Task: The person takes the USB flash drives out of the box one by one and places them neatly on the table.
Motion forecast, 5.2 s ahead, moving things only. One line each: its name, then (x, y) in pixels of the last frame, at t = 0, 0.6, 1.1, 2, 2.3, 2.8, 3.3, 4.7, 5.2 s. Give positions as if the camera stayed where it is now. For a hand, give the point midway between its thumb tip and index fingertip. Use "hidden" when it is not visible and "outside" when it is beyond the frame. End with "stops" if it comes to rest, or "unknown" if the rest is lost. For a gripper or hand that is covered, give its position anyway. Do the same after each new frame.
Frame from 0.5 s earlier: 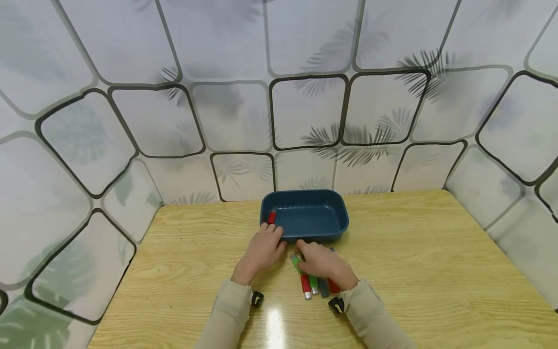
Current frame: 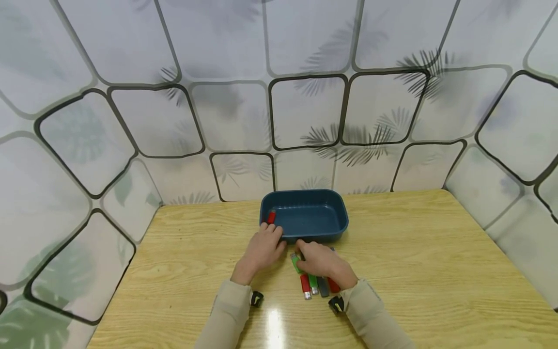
red USB flash drive: (272, 217) (272, 217) (272, 217) (272, 217) (272, 217) (272, 217) (271, 218) (289, 214) (304, 222)
right hand: (296, 258) (293, 256) (293, 260) (294, 221) (287, 213) (274, 211) (273, 216) (292, 215) (309, 224)

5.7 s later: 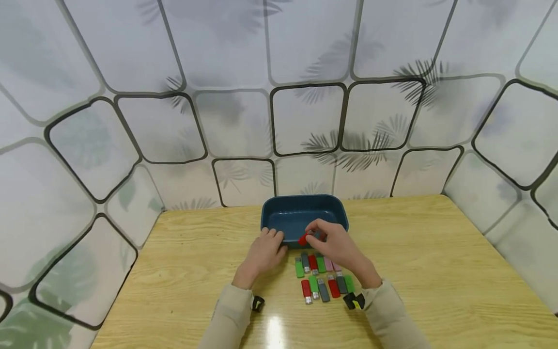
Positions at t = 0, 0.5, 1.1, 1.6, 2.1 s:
red USB flash drive: (303, 239) (299, 263) (296, 292) (298, 295) (297, 298)
right hand: (305, 236) (295, 254) (286, 280) (287, 283) (289, 286)

